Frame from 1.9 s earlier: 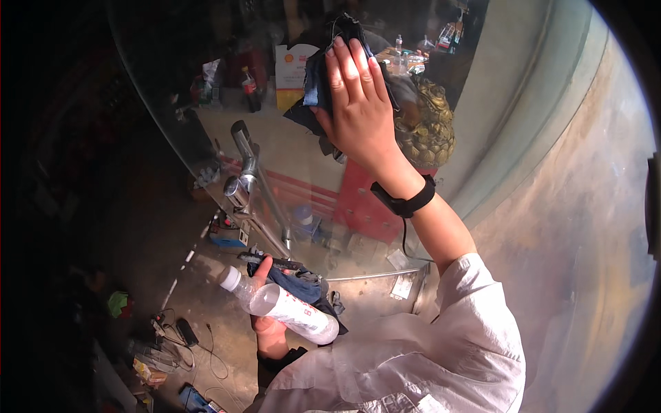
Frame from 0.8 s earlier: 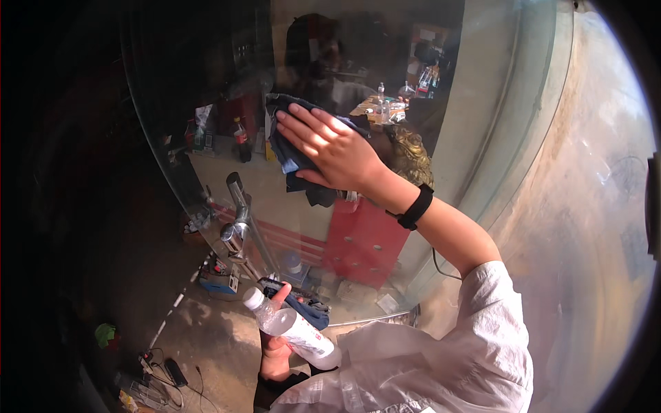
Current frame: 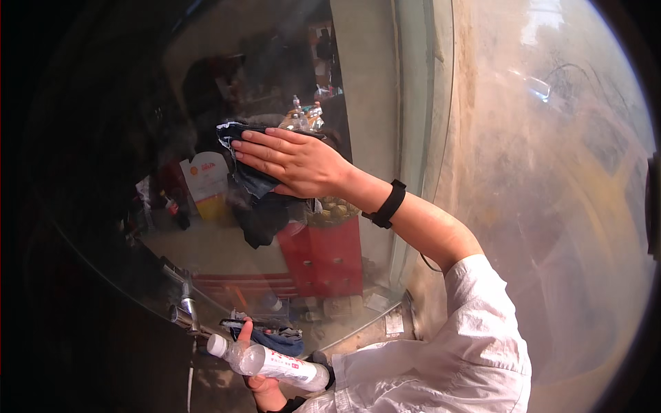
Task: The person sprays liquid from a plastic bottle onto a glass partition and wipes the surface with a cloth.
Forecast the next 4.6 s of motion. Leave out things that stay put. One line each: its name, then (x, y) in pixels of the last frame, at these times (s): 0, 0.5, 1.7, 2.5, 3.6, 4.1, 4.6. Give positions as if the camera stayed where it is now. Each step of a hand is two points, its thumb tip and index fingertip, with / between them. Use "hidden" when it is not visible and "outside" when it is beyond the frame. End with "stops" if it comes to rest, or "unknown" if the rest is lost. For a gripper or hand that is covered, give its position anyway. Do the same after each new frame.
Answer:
clear plastic bottle with white cap: (271, 363) (272, 367) (274, 361) (264, 360) (264, 369) (266, 370) (259, 373)
frayed denim cloth with grey underside: (263, 160) (279, 80) (269, 79) (278, 89) (381, 24) (421, 224) (444, 132)
flat black scraper: (256, 325) (252, 328) (258, 323) (251, 324) (257, 336) (252, 330) (243, 335)
left hand: (259, 375)/(246, 322) (259, 375)/(246, 324) (265, 375)/(260, 319) (256, 376)/(249, 319) (254, 372)/(242, 322) (248, 382)/(246, 327) (240, 377)/(231, 333)
right hand: (271, 188)/(239, 141) (267, 101)/(282, 40) (255, 105)/(273, 27) (264, 94)/outside outside (424, 211)/(448, 206) (446, 121)/(474, 110)

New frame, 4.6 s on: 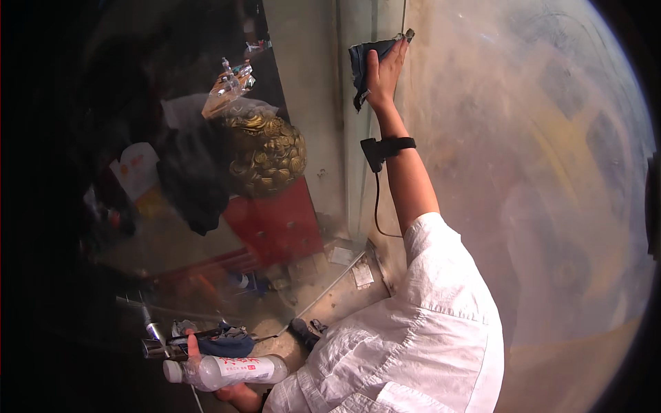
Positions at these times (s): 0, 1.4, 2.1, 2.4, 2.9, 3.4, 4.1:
clear plastic bottle with white cap: (227, 372) (245, 383) (240, 379) (238, 382) (235, 369) (244, 373) (236, 373)
frayed denim cloth with grey underside: (368, 64) (256, 69) (280, 169) (249, 83) (247, 226) (247, 190) (252, 108)
folded dark blue denim cloth: (229, 344) (239, 357) (236, 353) (233, 354) (237, 342) (243, 347) (235, 346)
flat black scraper: (198, 336) (206, 354) (204, 347) (201, 351) (206, 332) (210, 338) (205, 336)
left hand: (210, 382)/(188, 336) (233, 397)/(199, 356) (232, 397)/(195, 348) (230, 396)/(193, 351) (228, 388)/(197, 331) (231, 391)/(205, 338) (216, 379)/(195, 333)
right hand: (368, 51)/(402, 37) (232, 67)/(286, 11) (256, 198)/(285, 151) (217, 97)/(268, 35) (244, 257)/(232, 231) (122, 27)/outside (239, 95)/(282, 25)

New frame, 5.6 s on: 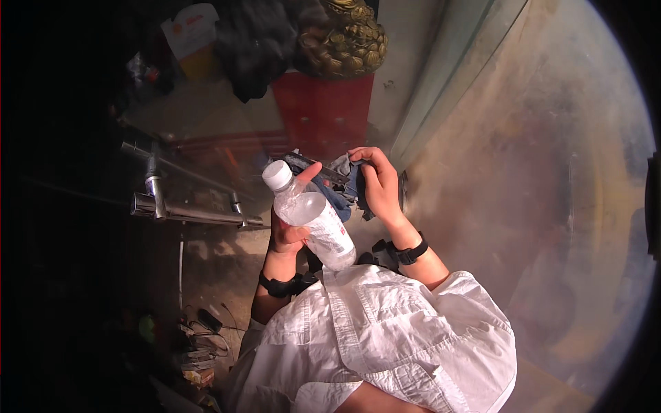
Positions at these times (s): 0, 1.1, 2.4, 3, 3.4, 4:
clear plastic bottle with white cap: (312, 219) (316, 228) (304, 238) (308, 237) (309, 236) (322, 231)
frayed denim cloth with grey underside: (362, 186) (344, 190) (327, 208) (330, 204) (321, 203) (352, 234)
folded dark blue denim cloth: (333, 196) (345, 218) (325, 224) (329, 226) (329, 221) (283, 199)
flat black scraper: (318, 169) (409, 70) (413, 29) (413, 27) (394, 40) (320, 137)
left hand: (308, 229)/(309, 166) (307, 236)/(322, 179) (299, 247)/(299, 189) (301, 245)/(297, 188) (304, 243)/(298, 187) (319, 240)/(317, 178)
right hand: (366, 165)/(357, 157) (400, 84)/(397, 85) (409, 31)/(410, 41) (407, 31)/(408, 37) (393, 42)/(398, 52) (318, 149)/(328, 162)

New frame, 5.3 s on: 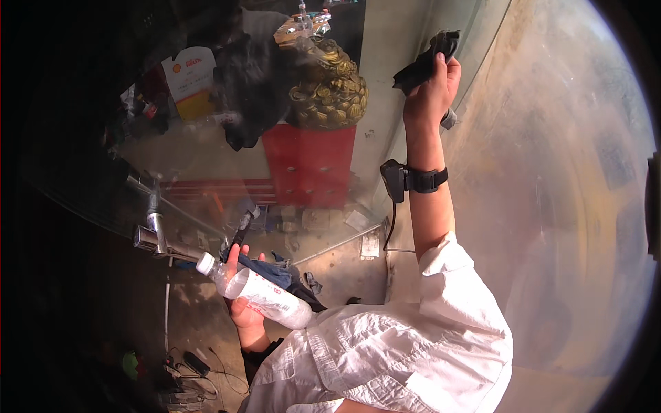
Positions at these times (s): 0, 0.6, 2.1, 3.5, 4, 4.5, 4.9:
clear plastic bottle with white cap: (257, 294) (238, 286) (221, 339) (215, 381) (212, 372) (220, 381) (222, 384)
frayed denim cloth with grey underside: (427, 70) (415, 57) (248, 177) (250, 209) (254, 159) (168, 145) (122, 202)
folded dark blue denim cloth: (271, 274) (245, 263) (216, 311) (203, 365) (200, 354) (208, 365) (209, 370)
flat black scraper: (243, 229) (224, 223) (182, 278) (169, 360) (167, 347) (176, 355) (181, 366)
left hand: (243, 297)/(236, 245) (227, 293)/(217, 241) (209, 354)/(183, 296) (209, 395)/(184, 373) (205, 389)/(179, 362) (216, 398)/(191, 366) (215, 398)/(197, 375)
right hand: (437, 59)/(436, 54) (403, 75)/(401, 51) (250, 192)/(228, 176) (252, 220)/(233, 211) (240, 189)/(235, 161) (165, 172)/(141, 155) (111, 224)/(95, 182)

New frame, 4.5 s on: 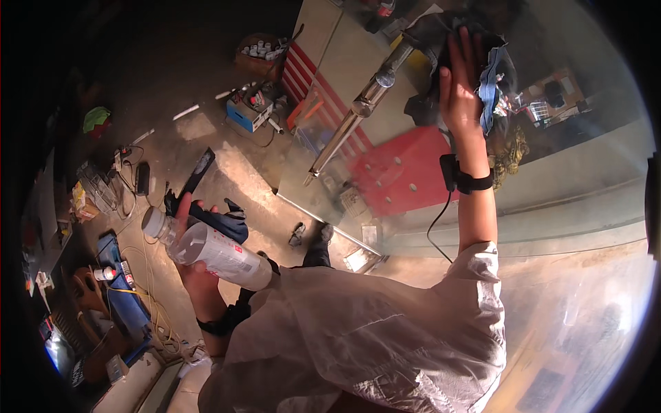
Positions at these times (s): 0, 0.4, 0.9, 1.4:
clear plastic bottle with white cap: (212, 251) (205, 253) (203, 256) (195, 266)
frayed denim cloth with grey underside: (475, 74) (425, 36) (388, 48) (328, 121)
folded dark blue denim cloth: (220, 222) (208, 226) (207, 230) (198, 241)
flat black scraper: (197, 173) (182, 186) (180, 196) (169, 207)
left hand: (199, 270)/(187, 196) (189, 265)/(177, 210) (195, 263)/(175, 219) (187, 272)/(165, 237)
right hand: (437, 71)/(449, 40) (378, 18)/outside (352, 41)/(394, 37) (311, 118)/(330, 112)

